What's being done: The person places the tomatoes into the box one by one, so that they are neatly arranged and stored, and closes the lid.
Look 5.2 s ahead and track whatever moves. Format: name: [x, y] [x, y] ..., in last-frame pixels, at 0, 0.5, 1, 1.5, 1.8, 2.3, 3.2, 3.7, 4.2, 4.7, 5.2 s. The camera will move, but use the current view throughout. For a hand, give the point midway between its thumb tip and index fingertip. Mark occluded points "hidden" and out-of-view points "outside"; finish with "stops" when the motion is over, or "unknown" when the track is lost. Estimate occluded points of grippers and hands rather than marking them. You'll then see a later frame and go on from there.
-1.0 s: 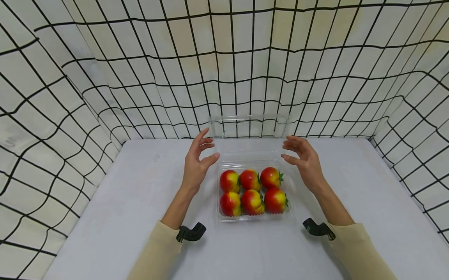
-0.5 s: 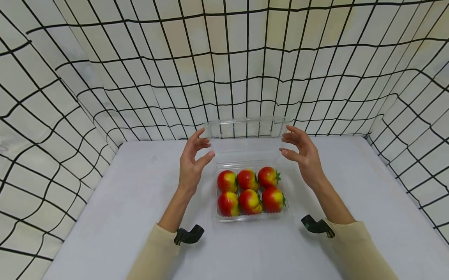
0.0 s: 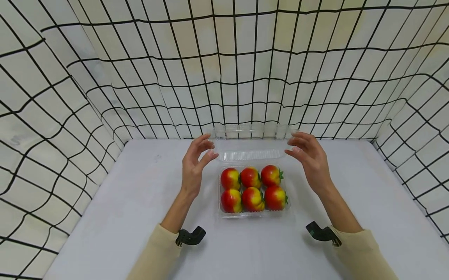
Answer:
left hand: [202, 144] [206, 148] [206, 158] [208, 171] [209, 177] [211, 182] stops
right hand: [284, 142] [288, 152] [288, 161] [285, 169] [281, 173] [278, 177] stops

